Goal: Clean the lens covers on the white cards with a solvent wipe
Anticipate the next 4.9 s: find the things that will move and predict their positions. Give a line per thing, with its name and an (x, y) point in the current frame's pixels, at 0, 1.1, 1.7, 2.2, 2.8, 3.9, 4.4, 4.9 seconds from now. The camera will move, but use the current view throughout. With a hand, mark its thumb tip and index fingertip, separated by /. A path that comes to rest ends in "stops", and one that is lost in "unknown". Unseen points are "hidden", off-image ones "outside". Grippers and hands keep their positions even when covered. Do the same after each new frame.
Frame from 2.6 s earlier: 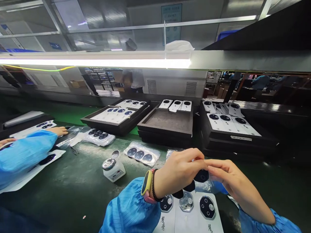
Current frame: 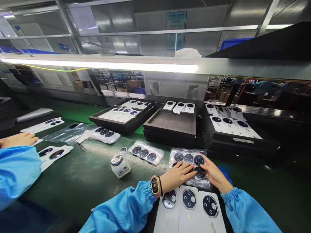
left hand: (188, 177)/(196, 172) (187, 182)/(197, 174) (209, 183)/(208, 183) (210, 185)/(207, 183) (209, 178)/(206, 181) (198, 169)/(195, 167) (193, 159)/(191, 158) (195, 168)/(206, 167)
right hand: (197, 164)/(196, 154) (209, 176)/(209, 171) (211, 178)/(211, 175) (214, 173)/(211, 173) (207, 179)/(207, 174) (214, 180)/(211, 187) (214, 179)/(208, 180) (205, 175)/(201, 166)

